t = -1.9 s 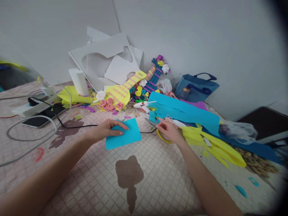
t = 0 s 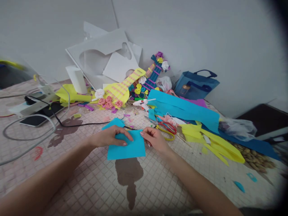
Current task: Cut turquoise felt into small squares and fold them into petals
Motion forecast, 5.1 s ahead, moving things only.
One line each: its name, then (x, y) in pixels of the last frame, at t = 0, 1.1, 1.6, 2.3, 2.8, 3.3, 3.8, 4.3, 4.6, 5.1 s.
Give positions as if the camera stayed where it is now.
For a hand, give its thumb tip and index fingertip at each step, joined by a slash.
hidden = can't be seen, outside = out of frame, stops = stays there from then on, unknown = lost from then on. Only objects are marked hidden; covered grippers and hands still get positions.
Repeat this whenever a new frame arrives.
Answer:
folded turquoise felt piece: (127, 145) (124, 140) (122, 131) (119, 124) (114, 117) (110, 114) (111, 113) (111, 115) (112, 117) (113, 118)
red and yellow handled scissors: (162, 128) (162, 128) (162, 128) (163, 124) (144, 137) (136, 146) (136, 144) (134, 143) stops
left hand: (128, 145)/(133, 142) (125, 139)/(129, 135) (122, 131)/(124, 127) (118, 125)/(120, 121) (112, 118)/(113, 113) (109, 115)/(111, 110) (109, 115)/(111, 110) (109, 116)/(111, 111) (110, 118)/(112, 112) (111, 119)/(113, 113)
right hand: (141, 132)/(144, 138) (137, 141)/(142, 147) (154, 133)/(156, 130) (160, 127)/(164, 124) (156, 137)/(139, 140) (151, 136)/(131, 153) (151, 135)/(133, 153) (151, 133)/(134, 154) stops

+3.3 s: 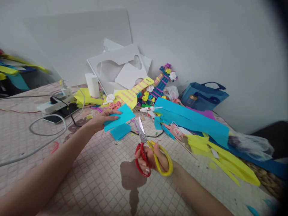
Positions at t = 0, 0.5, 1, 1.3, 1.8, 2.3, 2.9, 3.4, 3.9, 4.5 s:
folded turquoise felt piece: (120, 118) (120, 117) (120, 119) (121, 121) (122, 122) stops
left hand: (119, 119)/(121, 114) (119, 119)/(120, 114) (119, 120)/(121, 115) (119, 121)/(121, 116) (120, 122)/(122, 118) (121, 123)/(123, 118) (120, 122)/(122, 117) (119, 122)/(121, 117) (120, 124)/(123, 120) (120, 124)/(122, 119)
right hand: (157, 143)/(137, 157) (157, 141)/(138, 157) (157, 140)/(139, 158) (157, 138)/(140, 159) (156, 138)/(139, 160) (157, 139)/(142, 161) (156, 139)/(145, 161) (156, 141)/(146, 161) (155, 140)/(141, 161) (154, 141)/(144, 160)

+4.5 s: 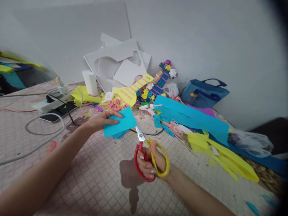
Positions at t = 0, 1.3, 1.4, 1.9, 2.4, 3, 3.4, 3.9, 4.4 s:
folded turquoise felt piece: (121, 122) (122, 127) (123, 129) (123, 128) (124, 130) stops
left hand: (119, 123)/(121, 118) (121, 128)/(124, 123) (122, 129)/(124, 124) (121, 129)/(124, 125) (123, 131)/(126, 127) (123, 131)/(126, 127) (124, 134)/(128, 130) stops
right hand: (154, 139)/(143, 159) (153, 139)/(139, 158) (154, 138)/(138, 158) (153, 140)/(140, 157) (152, 139)/(138, 156) (153, 139)/(141, 156) (154, 138)/(139, 156) (154, 137)/(143, 155) (154, 137)/(144, 155)

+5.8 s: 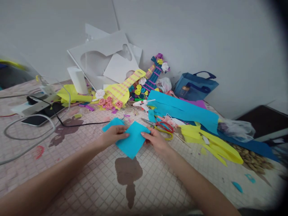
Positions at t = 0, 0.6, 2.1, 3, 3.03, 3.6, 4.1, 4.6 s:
folded turquoise felt piece: (133, 139) (132, 136) (130, 122) (133, 136) (134, 137) (132, 140) (134, 151) (133, 152)
left hand: (131, 133)/(130, 130) (130, 129)/(124, 132) (125, 122)/(120, 125) (127, 127)/(126, 126) (127, 127)/(127, 126) (131, 131)/(130, 129) (134, 142)/(135, 137) (134, 142)/(133, 140)
right hand: (142, 131)/(142, 132) (139, 135)/(141, 137) (151, 124)/(146, 126) (143, 132)/(145, 131) (144, 132)/(145, 132) (143, 133)/(141, 136) (135, 142)/(138, 144) (134, 143)/(139, 145)

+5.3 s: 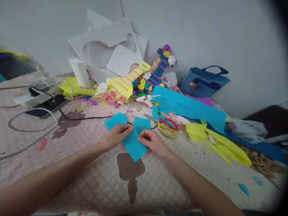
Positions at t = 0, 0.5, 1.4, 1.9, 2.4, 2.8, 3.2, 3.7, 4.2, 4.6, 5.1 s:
folded turquoise felt piece: (135, 145) (137, 141) (138, 145) (138, 145) (139, 143) (139, 143) (139, 145) (138, 147) (136, 139) (135, 137) (134, 134)
left hand: (136, 129)/(131, 136) (137, 139)/(132, 141) (139, 142)/(130, 144) (139, 142)/(129, 145) (139, 139)/(133, 144) (139, 136)/(134, 143) (137, 135)/(137, 137) (139, 138)/(142, 140) (135, 133)/(138, 133) (134, 131)/(137, 131) (133, 128)/(136, 129)
right hand: (138, 138)/(142, 140) (141, 134)/(141, 136) (140, 133)/(143, 136) (140, 133)/(143, 136) (142, 131)/(145, 134) (143, 131)/(145, 134) (142, 131)/(144, 134) (141, 133)/(143, 136) (143, 130)/(144, 134) (142, 131)/(145, 137) (139, 134)/(142, 141)

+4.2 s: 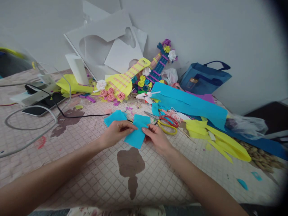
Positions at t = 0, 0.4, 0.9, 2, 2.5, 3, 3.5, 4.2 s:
folded turquoise felt piece: (135, 137) (135, 134) (134, 132) (134, 129) (136, 131) (137, 133) (135, 129) (137, 130)
left hand: (135, 130)/(138, 130) (133, 128)/(136, 128) (132, 126)/(135, 126) (131, 124)/(134, 124) (133, 127)/(136, 127) (135, 129)/(138, 129) (132, 125)/(135, 126) (135, 128)/(139, 125)
right hand: (143, 127)/(143, 131) (142, 128)/(144, 135) (139, 132)/(142, 138) (140, 130)/(143, 136) (145, 125)/(147, 131) (146, 123)/(147, 130) (138, 132)/(142, 136) (141, 128)/(145, 131)

